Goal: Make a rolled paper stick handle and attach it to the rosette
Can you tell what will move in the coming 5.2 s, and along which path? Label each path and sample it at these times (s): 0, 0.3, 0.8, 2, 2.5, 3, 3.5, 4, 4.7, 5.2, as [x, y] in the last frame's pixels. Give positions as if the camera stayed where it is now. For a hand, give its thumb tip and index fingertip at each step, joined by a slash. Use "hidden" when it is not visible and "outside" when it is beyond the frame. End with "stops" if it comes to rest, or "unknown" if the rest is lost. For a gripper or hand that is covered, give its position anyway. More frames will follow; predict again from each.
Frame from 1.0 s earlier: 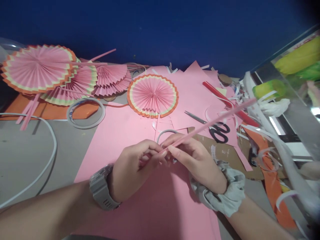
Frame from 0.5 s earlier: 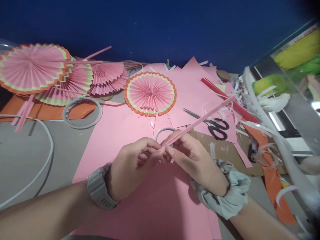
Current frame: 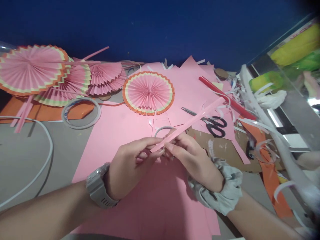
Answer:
pink rolled paper strip: [186, 126] [195, 128] [191, 128] [193, 133] [181, 133] [173, 136] [170, 138] [169, 140] [171, 142] [166, 144]
left hand: [161, 153]/[168, 144] [159, 150]/[164, 144] [161, 150]/[163, 150] [158, 147]/[160, 159] [163, 149]/[163, 157] [160, 148]/[162, 156] [160, 149]/[163, 157] [159, 149]/[164, 159] [161, 149]/[164, 162] [162, 149]/[164, 161]
right hand: [164, 142]/[164, 147] [166, 142]/[165, 142] [163, 141]/[164, 146] [159, 142]/[163, 150] [174, 134]/[170, 138] [167, 140]/[163, 143] [163, 142]/[159, 145] [164, 140]/[162, 144] [164, 140]/[166, 147] [178, 132]/[172, 135]

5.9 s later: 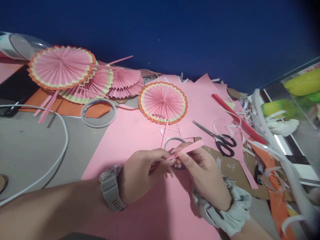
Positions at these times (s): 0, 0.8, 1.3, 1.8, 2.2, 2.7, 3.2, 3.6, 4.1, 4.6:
pink rolled paper strip: [170, 158] [169, 162] [156, 174] [154, 176] [162, 177] [155, 192] [161, 199] [162, 198] [168, 185] [176, 183]
left hand: [174, 159]/[175, 170] [175, 160]/[178, 174] [176, 163]/[177, 173] [176, 165]/[174, 177] [180, 165]/[174, 179] [183, 174]/[178, 188] [183, 176]/[174, 191] [184, 177]/[177, 189] [183, 177]/[173, 189] [179, 182]/[168, 193]
right hand: [178, 151]/[174, 153] [182, 148]/[178, 154] [177, 156]/[174, 159] [178, 152]/[181, 163] [190, 145]/[186, 160] [175, 160]/[185, 178] [185, 156]/[195, 174] [179, 159]/[189, 179] [194, 147]/[198, 165] unknown

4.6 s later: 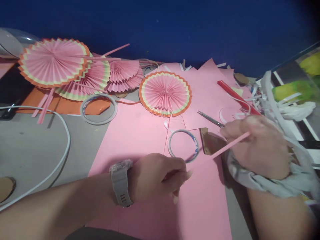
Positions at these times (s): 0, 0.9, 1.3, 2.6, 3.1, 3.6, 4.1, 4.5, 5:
pink rolled paper strip: [186, 176] [200, 172] [184, 174] [172, 139] stops
white tape roll with blue-printed core: [183, 146] [183, 146] [183, 146] [182, 145] [191, 140] [196, 134] [200, 132] [203, 130] [204, 131]
curled white tape backing scrap: [166, 125] [166, 125] [166, 125] [166, 125] [166, 125] [166, 125] [167, 125] [181, 117] [202, 112]
left hand: [187, 175]/[176, 186] [190, 171]/[180, 184] [188, 165]/[181, 176] unknown

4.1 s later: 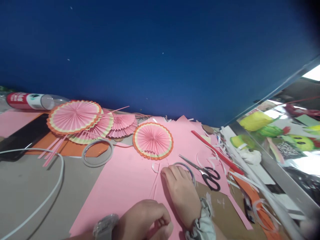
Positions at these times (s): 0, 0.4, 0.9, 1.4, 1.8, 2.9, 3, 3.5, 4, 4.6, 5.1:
white tape roll with blue-printed core: [183, 176] [183, 175] [184, 176] [154, 194] [148, 191] [167, 198] [165, 194] [167, 203] [167, 198] [170, 190] [175, 188]
curled white tape backing scrap: [155, 167] [166, 162] [182, 157] [197, 153] stops
left hand: [171, 226]/[165, 232] [169, 226]/[168, 233] [168, 226]/[165, 232] [161, 227]/[164, 201] [163, 211]/[176, 205] [162, 207]/[174, 218] [159, 202]/[172, 212] [152, 208]/[161, 192] [135, 169]/[141, 180] [151, 172]/[156, 167] [186, 222]/[185, 170]
right hand: [167, 178]/[162, 176] [182, 168]/[179, 168] [185, 167]/[189, 160] unknown

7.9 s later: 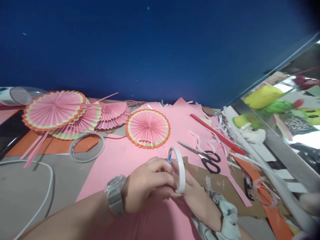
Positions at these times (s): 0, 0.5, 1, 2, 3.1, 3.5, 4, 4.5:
white tape roll with blue-printed core: [177, 171] [171, 169] [176, 165] [165, 191] [165, 196] [162, 193] [162, 190] [156, 184]
left hand: [176, 192]/[179, 192] [172, 189]/[168, 192] [173, 184]/[172, 181] [165, 172]/[171, 170] [167, 176]/[173, 170] [165, 174]/[172, 170] [164, 171]/[170, 168] [151, 158]/[154, 151]
right hand: [168, 167]/[163, 166] [170, 163]/[168, 157] [177, 159]/[174, 172] [181, 203]/[169, 195] [172, 197]/[166, 196] [170, 198]/[156, 189] [171, 197]/[158, 200] [162, 198]/[157, 185]

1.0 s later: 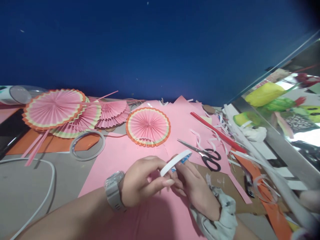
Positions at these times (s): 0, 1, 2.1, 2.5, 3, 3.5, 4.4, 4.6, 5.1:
white tape roll with blue-printed core: [176, 163] [165, 188] [166, 193] [163, 191] [163, 188] [156, 182] [162, 152] [165, 160] [164, 156]
left hand: [173, 181]/[172, 179] [166, 170]/[172, 168] [167, 174]/[173, 168] [166, 172]/[172, 168] [165, 169]/[171, 165] [151, 156]/[154, 149] [170, 173]/[169, 175] [173, 181]/[169, 179] [172, 176]/[172, 172]
right hand: [177, 157]/[174, 169] [181, 200]/[170, 192] [172, 195]/[166, 194] [171, 195]/[157, 187] [172, 195]/[158, 197] [163, 195]/[157, 182] [179, 181]/[185, 161] [178, 179]/[182, 161] [178, 174]/[186, 158]

